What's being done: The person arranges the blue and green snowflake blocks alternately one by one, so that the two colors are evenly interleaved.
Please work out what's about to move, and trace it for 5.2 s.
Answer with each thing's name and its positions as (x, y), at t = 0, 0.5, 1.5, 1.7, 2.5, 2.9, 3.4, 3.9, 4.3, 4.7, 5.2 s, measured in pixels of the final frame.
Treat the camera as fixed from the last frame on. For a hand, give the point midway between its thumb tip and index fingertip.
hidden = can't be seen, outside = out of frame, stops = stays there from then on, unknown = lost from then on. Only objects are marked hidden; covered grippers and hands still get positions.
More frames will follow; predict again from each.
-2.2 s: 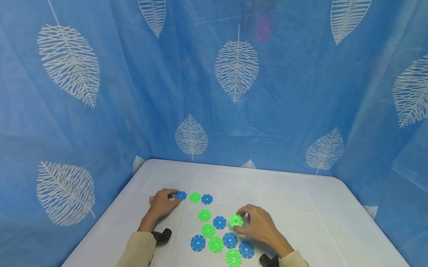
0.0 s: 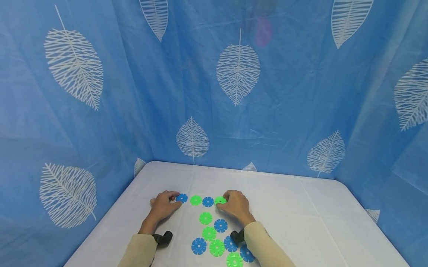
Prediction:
right hand: (222, 203) (222, 203) (222, 203) (222, 203) (226, 203) (229, 197) (235, 195) (240, 206) (246, 220) (243, 237) (243, 246)

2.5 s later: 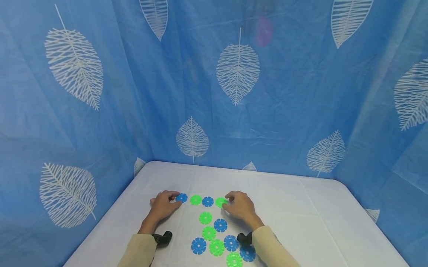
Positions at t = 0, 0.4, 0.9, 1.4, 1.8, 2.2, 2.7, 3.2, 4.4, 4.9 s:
right hand: (225, 203) (228, 197) (234, 195) (239, 206) (245, 219) (242, 237) (242, 246) (245, 254) stops

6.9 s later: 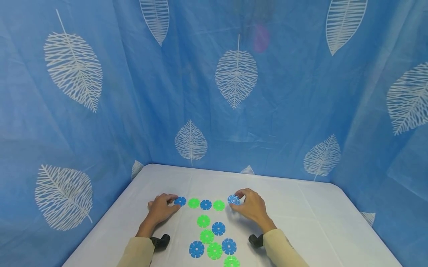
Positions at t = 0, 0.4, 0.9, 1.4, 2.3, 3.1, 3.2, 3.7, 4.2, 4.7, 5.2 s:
right hand: (234, 202) (232, 203) (232, 207) (232, 208) (233, 206) (228, 214) (228, 218) (232, 243) (234, 261) (233, 265) (232, 266)

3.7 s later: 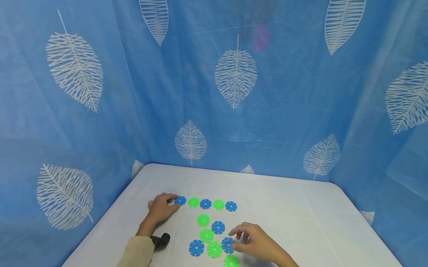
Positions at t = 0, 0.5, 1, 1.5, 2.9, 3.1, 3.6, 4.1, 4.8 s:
green snowflake block: (231, 262) (231, 262) (231, 262) (232, 262) (232, 263) (233, 263) (234, 263) (234, 258) (241, 231)
right hand: (232, 242) (233, 260) (233, 263) (232, 264) (233, 265) (233, 266) outside (230, 262) (241, 233)

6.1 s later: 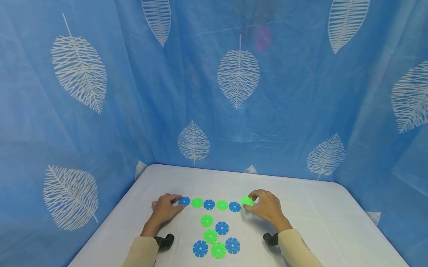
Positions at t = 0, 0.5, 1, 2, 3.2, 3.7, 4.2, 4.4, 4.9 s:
right hand: (248, 203) (250, 206) (250, 209) (249, 207) (242, 214) (239, 225) (237, 236) (237, 239) (234, 245)

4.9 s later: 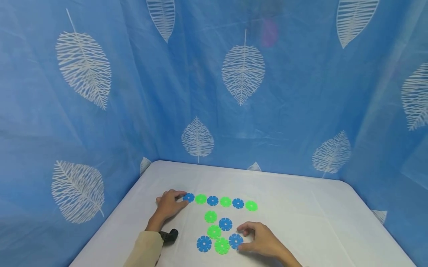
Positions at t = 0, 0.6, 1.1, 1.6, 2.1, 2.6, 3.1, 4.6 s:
blue snowflake block: (235, 241) (236, 241) (236, 242) (237, 242) (237, 242) (239, 239) (243, 224) (265, 195)
right hand: (238, 242) (237, 245) (237, 245) (237, 245) (237, 246) (240, 242) (245, 227) (266, 196)

